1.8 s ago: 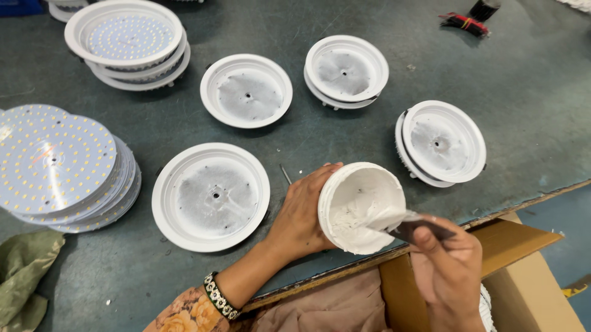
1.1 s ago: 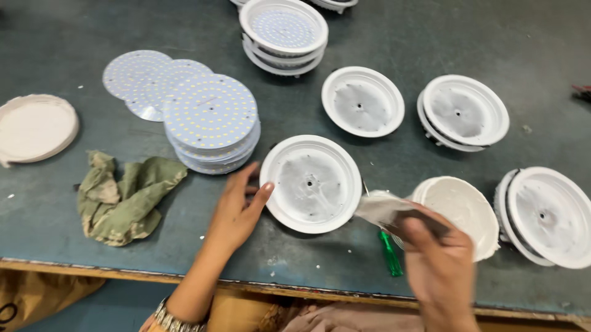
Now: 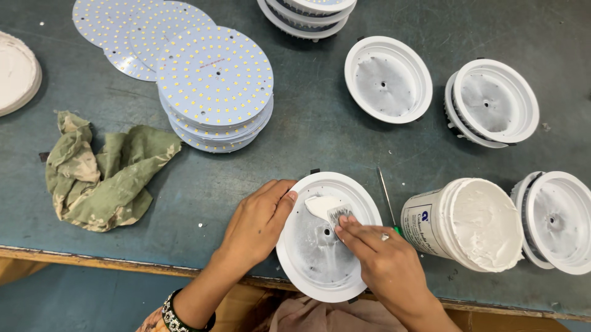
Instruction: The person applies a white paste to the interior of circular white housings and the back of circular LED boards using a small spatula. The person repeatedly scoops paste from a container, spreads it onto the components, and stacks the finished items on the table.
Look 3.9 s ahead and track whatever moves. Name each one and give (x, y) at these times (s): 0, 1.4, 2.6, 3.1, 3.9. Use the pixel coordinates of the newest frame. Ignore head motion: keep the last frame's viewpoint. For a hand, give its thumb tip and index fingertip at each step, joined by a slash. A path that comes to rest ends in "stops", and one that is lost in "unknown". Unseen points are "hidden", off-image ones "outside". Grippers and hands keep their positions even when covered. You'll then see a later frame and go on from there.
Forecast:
small metal spatula: (344, 218) (327, 263) (343, 265) (341, 217) (335, 211)
left hand: (291, 193)/(297, 190) (289, 197)/(296, 191) (298, 202)/(299, 186) stops
right hand: (362, 249)/(342, 230) (358, 287)/(332, 269) (375, 282)/(350, 258) (367, 231)/(347, 218) (346, 219)/(344, 208)

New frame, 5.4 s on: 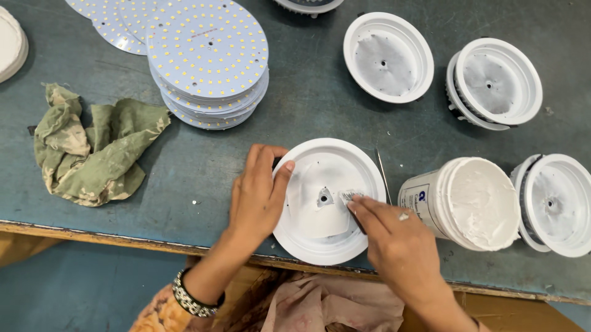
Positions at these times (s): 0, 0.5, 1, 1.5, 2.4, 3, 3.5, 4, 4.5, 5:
small metal spatula: (352, 200) (347, 196) (335, 251) (310, 244) (325, 192) (368, 211) (373, 228) (382, 216) (333, 259) (320, 272)
round LED board: (209, 45) (209, 45) (209, 45) (209, 45) (209, 45) (209, 45) (205, 57) (161, 104) (302, 247) (292, 235)
left hand: (289, 164)/(284, 157) (285, 169)/(280, 162) (284, 170)/(279, 161) (281, 169)/(277, 161) (276, 166)/(276, 160) (276, 163)/(274, 154) (257, 101)/outside (149, 106)/outside (248, 253)/(303, 165) (230, 209)/(291, 171)
right hand: (370, 225)/(354, 205) (365, 210)/(348, 193) (349, 256)/(337, 236) (319, 270)/(309, 241) (346, 206)/(327, 187) (376, 230)/(372, 214) (380, 233)/(382, 219) (399, 221)/(389, 208) (352, 284)/(349, 270) (331, 303)/(325, 289)

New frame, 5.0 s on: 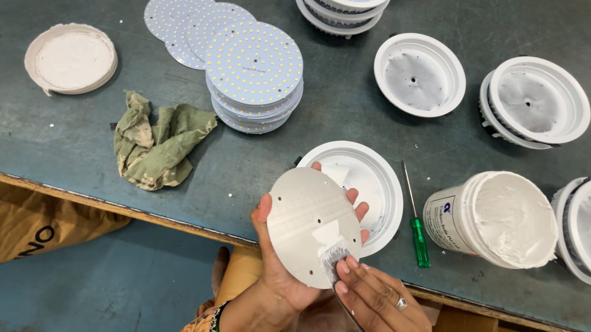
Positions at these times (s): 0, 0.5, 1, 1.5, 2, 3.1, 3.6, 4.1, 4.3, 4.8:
small metal spatula: (338, 267) (481, 280) (509, 203) (488, 200) (473, 217) (553, 194) (464, 246) (451, 239) (442, 240) (452, 251)
round LED board: (314, 227) (303, 225) (423, 290) (434, 291) (448, 301) (452, 267) (424, 257) (412, 252) (409, 250) (405, 244)
left hand: (261, 195)/(318, 170) (262, 181)/(323, 161) (387, 235)/(441, 241) (398, 240)/(447, 245) (406, 247)/(460, 256) (415, 214)/(467, 219) (384, 212)/(437, 199) (397, 247)/(416, 188) (400, 249)/(412, 185) (400, 272)/(404, 178)
right hand: (346, 298)/(342, 283) (489, 304)/(489, 292) (510, 212)/(496, 197) (509, 202)/(494, 189) (482, 222)/(460, 217) outside/(575, 188) (507, 279)/(485, 249) (464, 258)/(469, 233) (451, 258)/(454, 234) (457, 263)/(455, 242)

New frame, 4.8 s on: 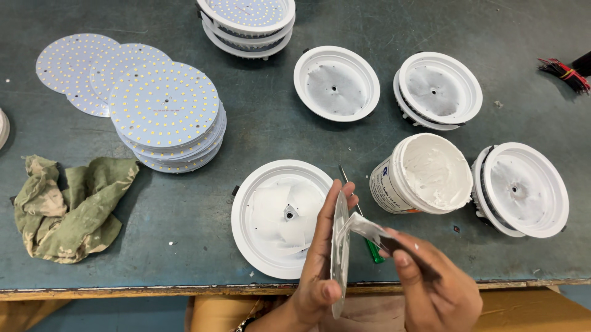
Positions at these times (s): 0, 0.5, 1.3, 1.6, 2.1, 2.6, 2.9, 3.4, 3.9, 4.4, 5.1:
small metal spatula: (392, 245) (380, 243) (350, 252) (364, 244) (332, 238) (346, 227) (364, 226) (328, 234) (327, 260) (306, 278) (355, 227)
round LED board: (340, 254) (350, 256) (340, 252) (338, 251) (332, 248) (322, 244) (319, 246) (318, 245) (311, 239) (301, 236) (305, 257)
left hand: (327, 287)/(336, 187) (354, 300)/(343, 189) (325, 264)/(335, 186) (312, 253)/(341, 188) (301, 241)/(332, 186) (289, 239)/(326, 184) (289, 249)/(322, 184) (289, 250)/(319, 184) (275, 224)/(310, 181) (255, 215)/(294, 180) (256, 270)/(322, 185)
right hand: (398, 256)/(394, 236) (384, 251)/(380, 230) (358, 277)/(355, 256) (373, 268)/(366, 241) (341, 258)/(334, 231) (358, 251)/(349, 228) (368, 239)/(361, 218) (342, 253)/(331, 232) (341, 270)/(325, 246) (322, 310)/(310, 290) (373, 248)/(364, 228)

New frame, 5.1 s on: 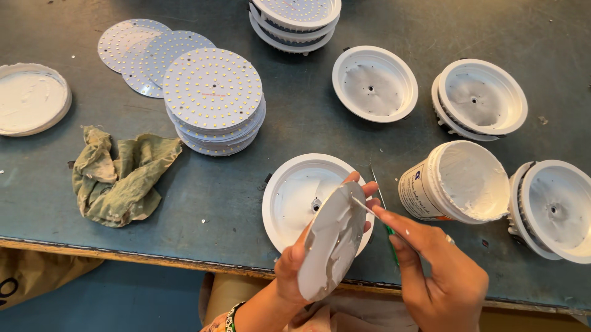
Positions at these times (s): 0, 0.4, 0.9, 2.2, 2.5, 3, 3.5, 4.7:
small metal spatula: (380, 219) (355, 222) (355, 257) (365, 265) (344, 253) (383, 255) (373, 224) (452, 168)
round LED board: (332, 241) (322, 232) (311, 228) (303, 219) (310, 218) (303, 224) (324, 246) (396, 263)
left hand: (289, 244)/(351, 176) (282, 234)/(335, 171) (269, 229)/(323, 162) (251, 198)/(319, 162) (269, 201)/(322, 162) (253, 215)/(319, 164) (295, 275)/(337, 180) (358, 223)/(415, 222)
right hand: (397, 241)/(391, 221) (376, 248)/(362, 227) (374, 267)/(353, 241) (370, 281)/(361, 260) (361, 271)/(352, 256) (392, 271)/(386, 251) (371, 230)/(371, 212) (449, 175)/(442, 169)

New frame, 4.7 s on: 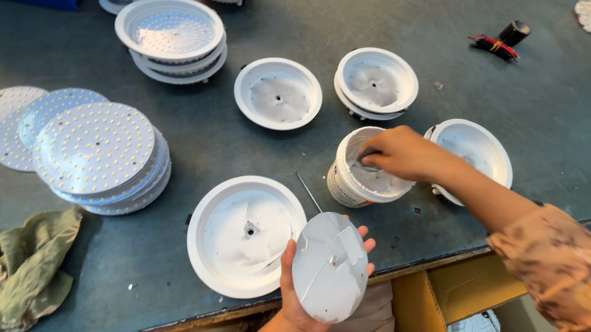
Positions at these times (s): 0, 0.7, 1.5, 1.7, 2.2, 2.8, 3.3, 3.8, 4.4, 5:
small metal spatula: (369, 157) (387, 149) (390, 170) (398, 183) (415, 192) (318, 237) (299, 238) (278, 281) (284, 245) (285, 263)
round LED board: (330, 267) (346, 238) (347, 234) (347, 232) (349, 234) (277, 278) (251, 275) (244, 268) (231, 267) (216, 264)
left hand: (283, 239)/(342, 220) (302, 212)/(357, 199) (302, 207)/(355, 192) (302, 206)/(358, 192) (300, 208)/(360, 195) (231, 297)/(285, 208) (199, 286)/(265, 206) (193, 263)/(251, 203) (173, 256)/(246, 200) (151, 258)/(221, 200)
right hand: (368, 164)/(363, 159) (383, 153)/(375, 156) (408, 173)/(390, 162) (416, 189)/(398, 176) (428, 198)/(421, 185) (334, 254)/(325, 237) (322, 248)/(303, 236) (303, 302)/(285, 291) (303, 258)/(281, 243) (314, 278)/(287, 265)

